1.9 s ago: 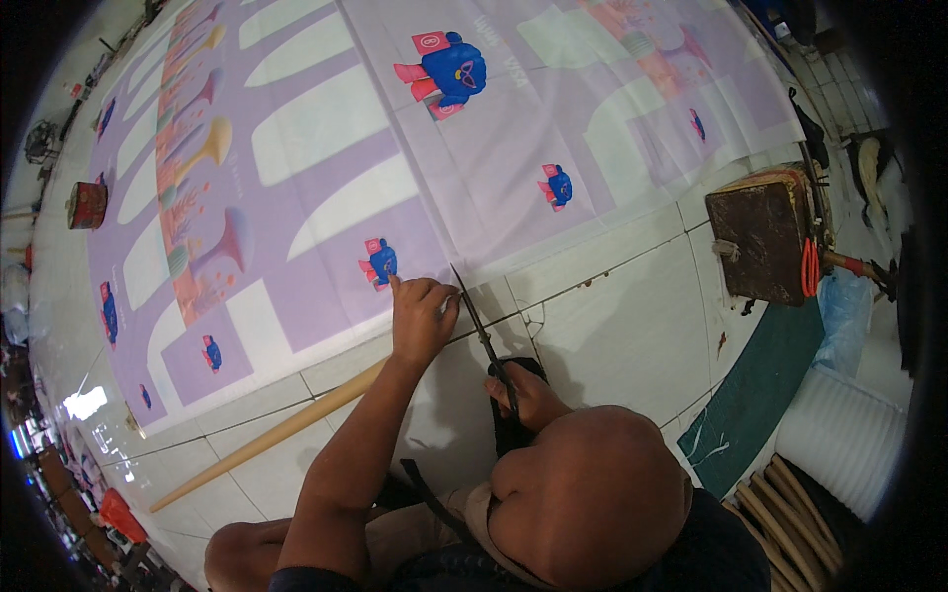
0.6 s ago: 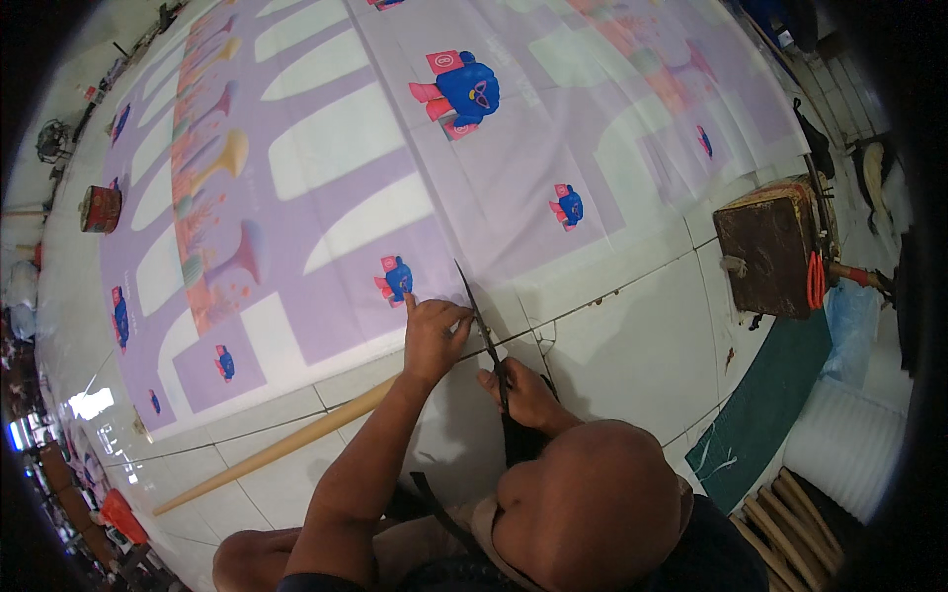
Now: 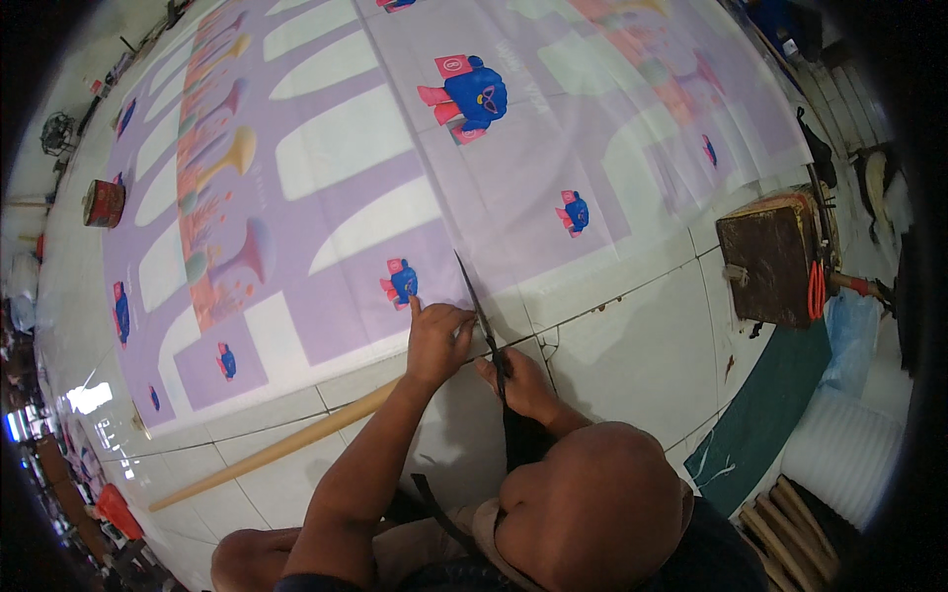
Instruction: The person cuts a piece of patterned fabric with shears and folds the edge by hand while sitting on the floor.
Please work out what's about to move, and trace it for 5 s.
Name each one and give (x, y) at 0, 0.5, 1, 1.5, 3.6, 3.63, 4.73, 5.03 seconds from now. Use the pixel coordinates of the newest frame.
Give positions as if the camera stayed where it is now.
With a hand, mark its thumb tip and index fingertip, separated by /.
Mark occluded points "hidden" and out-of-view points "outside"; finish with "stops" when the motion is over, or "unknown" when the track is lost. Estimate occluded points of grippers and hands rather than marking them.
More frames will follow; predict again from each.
large black shears: (487, 329) (485, 321) (487, 315) (494, 312) (433, 183) (432, 183) (392, 95) (388, 85)
left hand: (469, 324)/(471, 321) (468, 335)/(468, 309) (480, 349)/(475, 304) (484, 348)/(481, 304) (488, 355)/(486, 317) (488, 356)/(486, 318) stops
right hand: (478, 365)/(497, 372) (477, 358)/(495, 369) (485, 355)/(507, 371) (494, 348)/(517, 366) (423, 213)/(453, 236) (421, 212)/(452, 235) (377, 108)/(403, 132) (371, 93)/(396, 118)

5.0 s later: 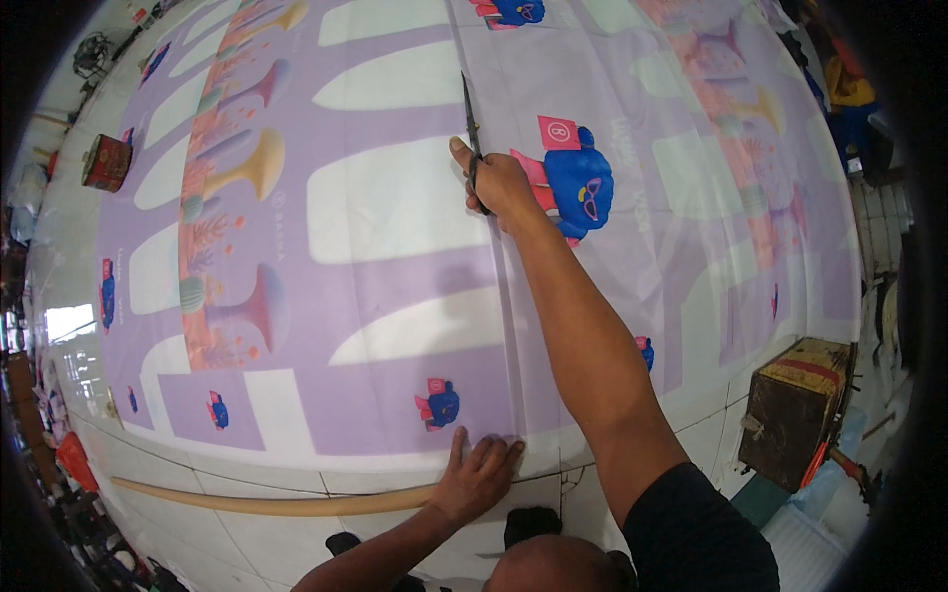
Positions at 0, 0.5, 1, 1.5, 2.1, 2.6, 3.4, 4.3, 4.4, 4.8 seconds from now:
large black shears: (472, 136) (465, 98) (478, 99) (468, 94) (470, 119) (459, 68) (450, 16) outside stops
left hand: (508, 477)/(519, 442) (509, 478)/(518, 444) (506, 322)/(486, 265) (486, 207)/(446, 154) (487, 234)/(451, 186) (489, 242)/(451, 190) (492, 249)/(455, 200) (445, 119)/(416, 94) (420, 41)/(397, 25) (429, 22)/(408, 6)
right hand: (450, 141)/(471, 182) (442, 101)/(465, 134) (450, 96)/(465, 139) (448, 108)/(467, 145) (455, 141)/(469, 165) (443, 85)/(464, 110) (435, 27)/(455, 53) outside/(444, 23) stops

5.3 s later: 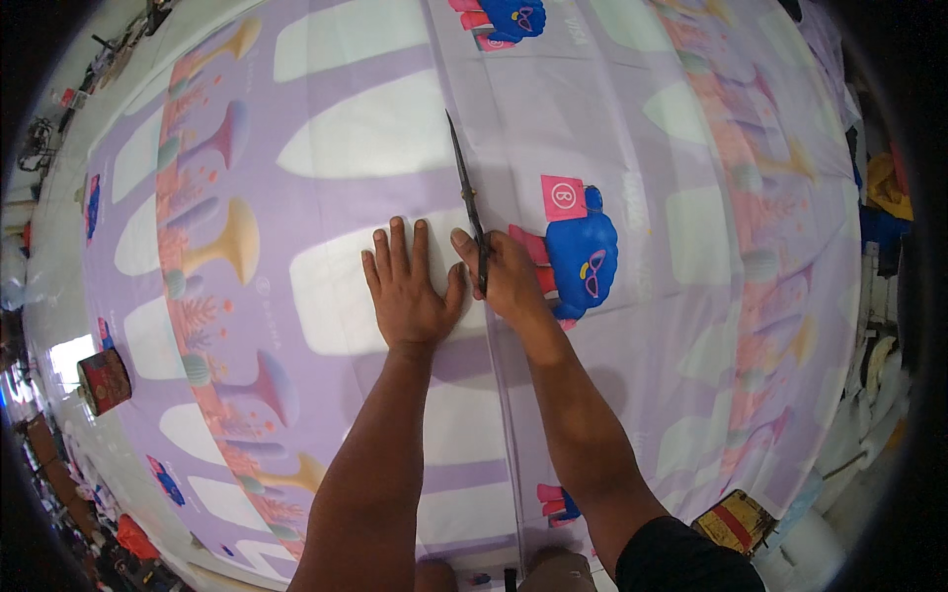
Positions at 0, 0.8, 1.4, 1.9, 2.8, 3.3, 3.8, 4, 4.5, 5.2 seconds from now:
large black shears: (468, 197) (449, 120) (443, 64) (431, 32) outside outside outside outside outside (615, 445)
left hand: (453, 269)/(418, 223) (458, 272)/(419, 227) (462, 277)/(421, 231) (463, 282)/(424, 238) (469, 292)/(428, 249) (471, 298)/(431, 254) (473, 299)/(436, 256) (472, 296)/(434, 254) (465, 285)/(427, 240) (447, 255)/(409, 213)
right hand: (454, 235)/(473, 269) (437, 157)/(458, 204) (424, 102)/(452, 137) (417, 63)/(441, 107) (407, 19)/(432, 53) outside/(420, 17) outside/(416, 0) outside/(417, 3) (563, 117)/(566, 126) (572, 451)/(611, 438)

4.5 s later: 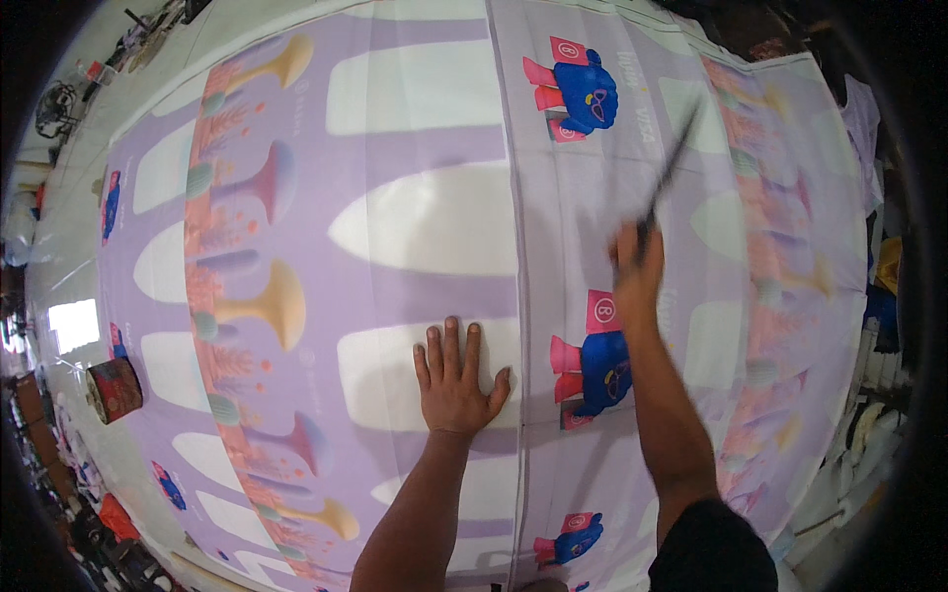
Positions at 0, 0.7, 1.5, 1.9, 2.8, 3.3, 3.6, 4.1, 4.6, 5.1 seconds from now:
large black shears: (664, 181) (596, 504) (655, 546) outside hidden hidden hidden hidden outside outside
purple patterned fabric: (355, 303) (355, 303) (355, 303) (355, 303) (355, 303) (355, 303) (355, 303) (355, 303) (343, 442) (346, 484)
left hand: (498, 371)/(468, 328) (484, 341)/(455, 300) outside outside (346, 583)/(327, 576) outside outside (344, 581)/(317, 575) (373, 573)/(348, 560) (428, 587)/(420, 576)
right hand: (617, 229)/(617, 233) (565, 508)/(600, 500) (614, 526)/(637, 512) (592, 586)/(595, 584) outside/(612, 591) outside/(420, 583) (486, 581)/(490, 568) (449, 586)/(452, 575) (427, 574)/(425, 559) (485, 572)/(492, 558)

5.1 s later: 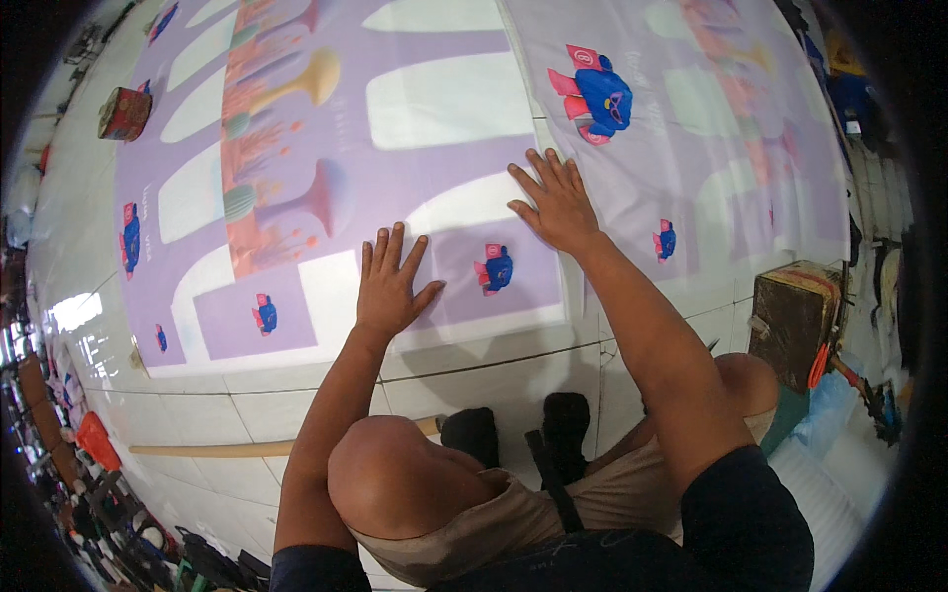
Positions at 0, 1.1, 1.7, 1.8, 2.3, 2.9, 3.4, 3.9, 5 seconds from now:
purple patterned fabric: (333, 148) (368, 135) (368, 135) (368, 135) (375, 126) stops
left hand: (436, 285)/(419, 237) (393, 311)/(392, 271) (537, 315)/(521, 285) (543, 298)/(520, 281) (531, 259)/(513, 254) (507, 253)/(494, 253) (518, 248)/(502, 248) (518, 248)/(503, 252) (513, 249)/(503, 242)
right hand: (514, 203)/(517, 166) (598, 93)/(597, 78) (560, 264)/(561, 259) (560, 274)/(560, 268) (570, 263)/(571, 256) (549, 277)/(554, 266) (545, 287)/(552, 280) (544, 300)/(547, 297) (538, 301)/(548, 301)

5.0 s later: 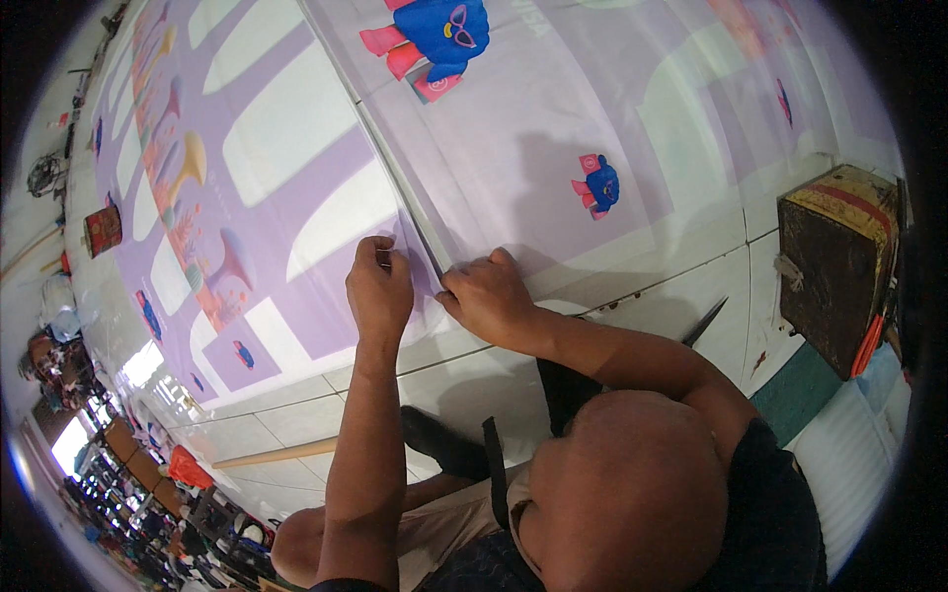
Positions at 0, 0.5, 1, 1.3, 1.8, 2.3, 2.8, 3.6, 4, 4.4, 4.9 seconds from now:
left hand: (394, 252)/(388, 245) (407, 252)/(396, 250) (404, 250)/(404, 257) (411, 249)/(407, 255) (412, 249)/(408, 255) (404, 252)/(399, 257) (405, 239)/(380, 237) (402, 226)/(385, 219) (399, 231)/(393, 222) (398, 230)/(393, 222) (386, 233)/(376, 221)
right hand: (443, 299)/(456, 295) (425, 306)/(440, 298) (419, 309)/(443, 292) (428, 290)/(444, 279) (430, 285)/(441, 276) (430, 285)/(445, 278) (421, 292)/(432, 281) (417, 294)/(427, 282) (419, 295)/(429, 274) (420, 285)/(434, 258) (431, 276)/(425, 247)

